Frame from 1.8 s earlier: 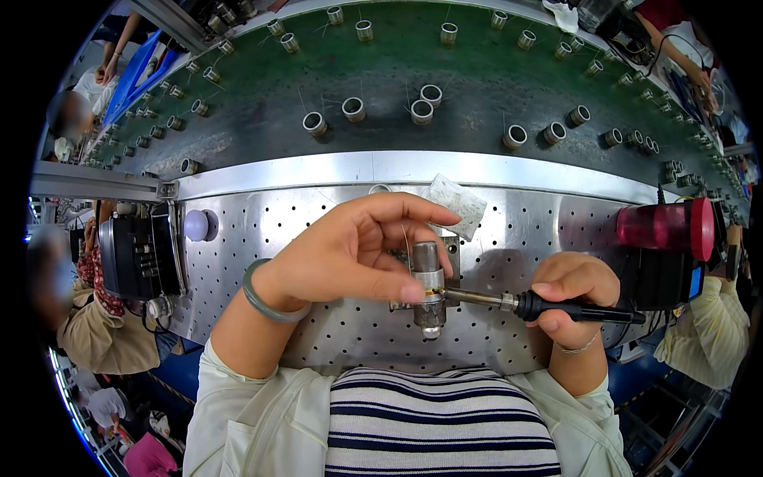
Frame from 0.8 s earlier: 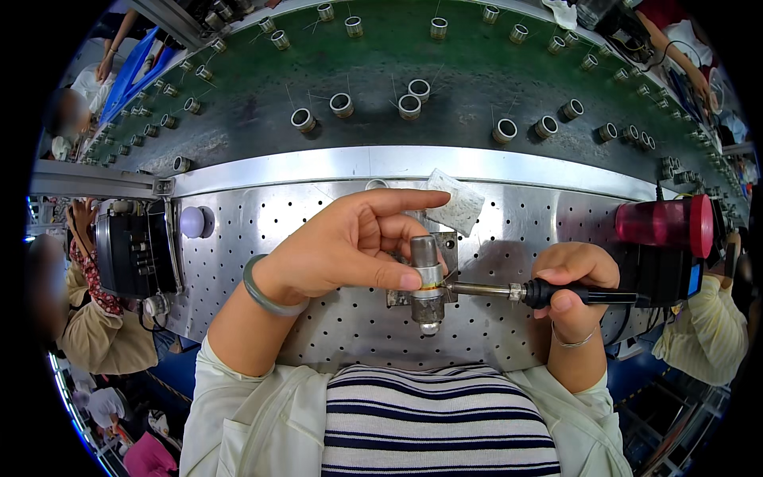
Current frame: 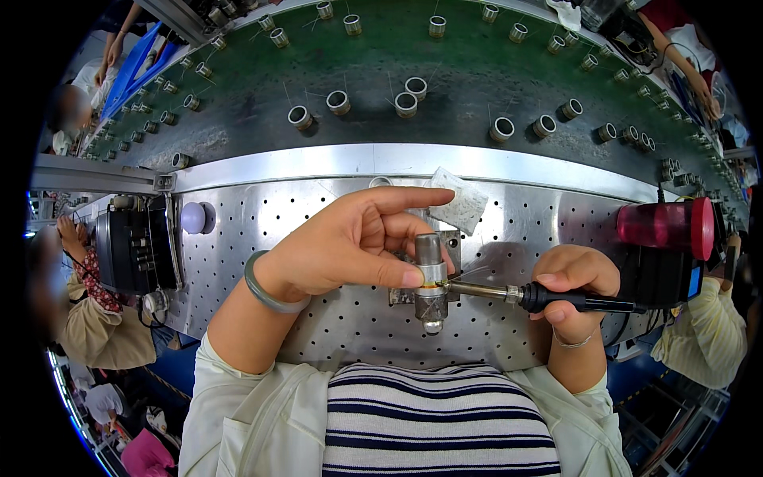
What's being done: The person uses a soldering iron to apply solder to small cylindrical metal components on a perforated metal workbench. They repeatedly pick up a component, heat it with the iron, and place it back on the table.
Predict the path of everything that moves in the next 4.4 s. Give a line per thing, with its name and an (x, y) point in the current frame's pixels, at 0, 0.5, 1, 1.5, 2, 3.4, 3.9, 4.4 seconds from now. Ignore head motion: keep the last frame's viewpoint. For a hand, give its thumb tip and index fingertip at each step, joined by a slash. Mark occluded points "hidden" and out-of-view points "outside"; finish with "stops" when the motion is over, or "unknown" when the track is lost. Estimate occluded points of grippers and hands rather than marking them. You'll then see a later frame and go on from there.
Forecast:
black-handled soldering iron: (542, 298) (544, 298) (549, 297) (578, 272) (570, 266) (566, 291) (558, 295) (556, 294)
small metal cylinder with wire leads: (432, 277) (437, 276) (442, 276) (234, 75) hidden (206, 91) stops
small metal cylinder with wire leads: (337, 103) (337, 103) (337, 103) (337, 103) (337, 103) (446, 280) (450, 279) (451, 277)
left hand: (421, 286)/(450, 196) (431, 287)/(452, 198) (439, 287)/(458, 198) (264, 84)/(253, 59) (313, 102)/(304, 72) (447, 286)/(468, 255) (440, 295)/(445, 281) (437, 290)/(454, 267)
right hand: (536, 313)/(547, 283) (538, 315)/(548, 285) (547, 308)/(554, 281) (592, 277)/(585, 256) (583, 265)/(578, 251) (565, 298)/(569, 277) (557, 308)/(563, 282) (553, 307)/(561, 281)

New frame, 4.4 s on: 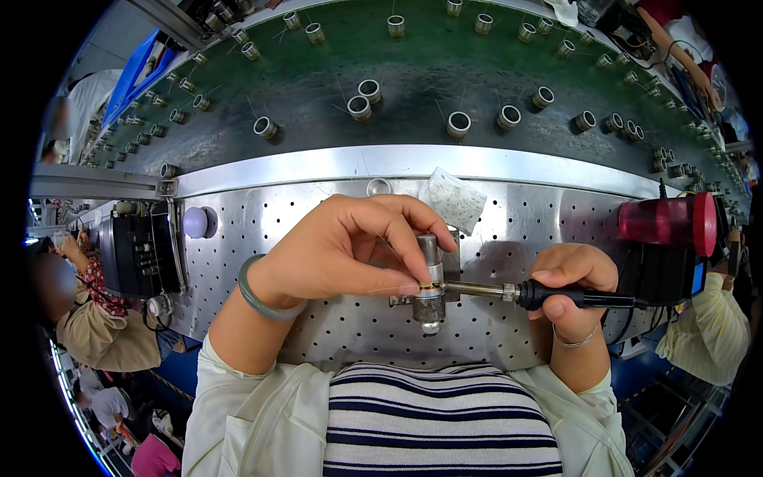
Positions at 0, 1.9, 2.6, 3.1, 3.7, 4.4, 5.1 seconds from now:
black-handled soldering iron: (539, 295) (547, 291) (546, 293) (571, 279) (581, 262) (583, 271) (562, 292)
small metal cylinder with wire leads: (430, 278) (437, 276) (438, 276) (435, 228) (320, 147) (227, 89) (227, 89)
small metal cylinder with wire leads: (359, 109) (359, 109) (359, 109) (359, 109) (359, 109) (447, 229) (463, 280)
left hand: (413, 291)/(428, 268) (427, 287)/(452, 207) (429, 289)/(454, 204) (423, 228)/(442, 160) (275, 87)/(261, 69) (436, 235)/(437, 219) (442, 286)/(456, 231)
right hand: (536, 308)/(544, 281) (544, 306)/(552, 277) (541, 307)/(552, 280) (585, 282)/(583, 261) (595, 262)/(590, 251) (597, 273)/(588, 256) (564, 301)/(567, 279)

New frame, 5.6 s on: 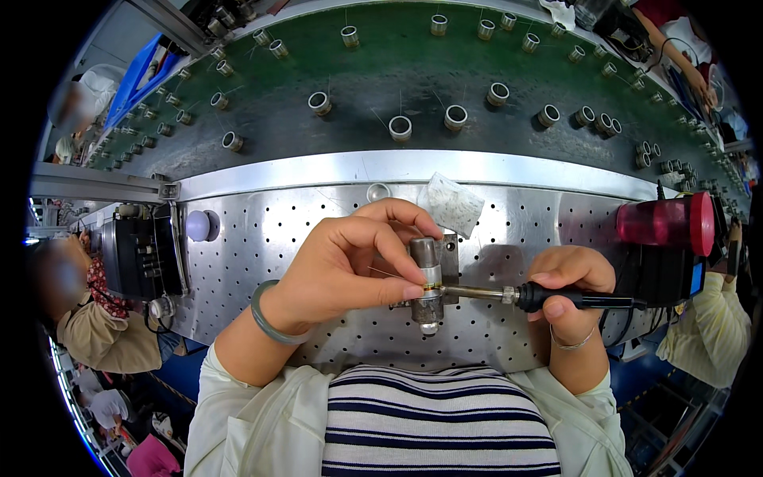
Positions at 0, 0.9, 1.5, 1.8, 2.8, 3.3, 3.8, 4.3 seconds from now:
black-handled soldering iron: (538, 297) (537, 298) (554, 289) (541, 290) (541, 295) (547, 294) (569, 282) (568, 266)
small metal cylinder with wire leads: (428, 279) (429, 277) (430, 279) (431, 278) (433, 278) (435, 278) (425, 253) (228, 82)
left hand: (417, 297)/(416, 279) (428, 280)/(450, 212) (418, 290)/(447, 209) (422, 289)/(442, 211) (429, 291)/(452, 214) (435, 289)/(452, 213) (424, 257)/(448, 186) (241, 83)/(233, 71)
right hand: (537, 309)/(543, 284) (533, 311)/(541, 286) (557, 301)/(560, 275) (542, 302)/(548, 278) (536, 309)/(546, 282) (545, 308)/(553, 281) (581, 287)/(578, 265) (583, 270)/(578, 253)

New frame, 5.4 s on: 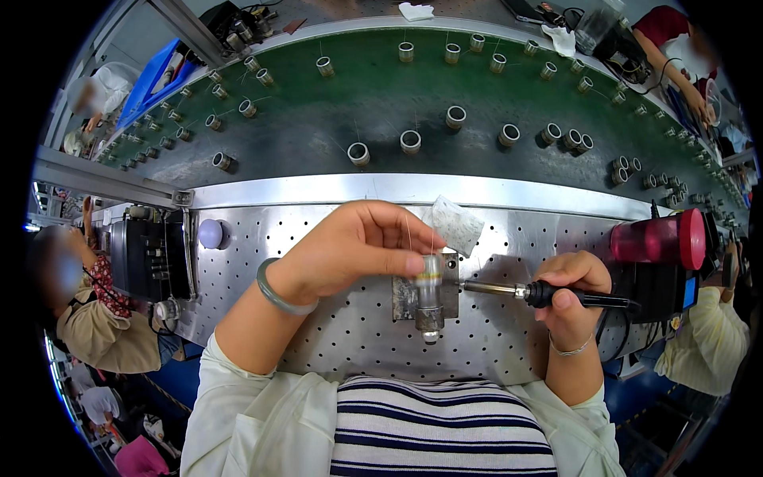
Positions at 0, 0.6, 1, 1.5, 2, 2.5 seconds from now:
black-handled soldering iron: (546, 295) (528, 310) (527, 310) (528, 314) (545, 304) (535, 302)
small metal cylinder with wire leads: (428, 268) (426, 285) stops
left hand: (420, 276)/(439, 248) (420, 308)/(423, 290) (417, 310)/(416, 293) (422, 293)/(453, 237) stops
right hand: (552, 296)/(552, 280) (527, 318)/(533, 295) (524, 323)/(532, 296) (520, 327)/(532, 299) (546, 310)/(550, 291) (535, 312)/(539, 289)

